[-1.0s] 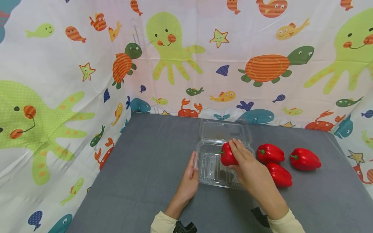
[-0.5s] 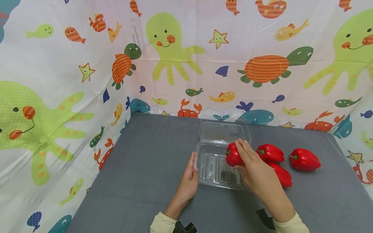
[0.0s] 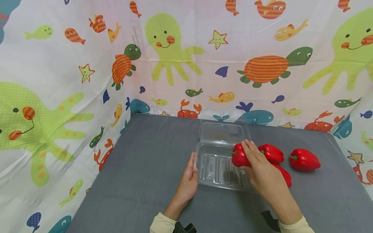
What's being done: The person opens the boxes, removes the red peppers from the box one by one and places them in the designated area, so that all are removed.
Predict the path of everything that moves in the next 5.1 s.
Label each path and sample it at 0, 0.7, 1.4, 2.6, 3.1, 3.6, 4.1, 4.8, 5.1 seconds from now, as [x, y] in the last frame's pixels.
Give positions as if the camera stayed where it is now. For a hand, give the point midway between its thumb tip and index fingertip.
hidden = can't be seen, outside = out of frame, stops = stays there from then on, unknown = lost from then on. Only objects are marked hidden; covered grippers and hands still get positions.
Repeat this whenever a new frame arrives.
red bell pepper: [241, 155] [250, 154] [262, 156] [282, 159] [294, 162] [305, 167] [309, 173] [312, 178] [311, 179]
right hand: [241, 157] [251, 155] [262, 156] [282, 160] [293, 162] [305, 167] [308, 171] [311, 177] [311, 178]

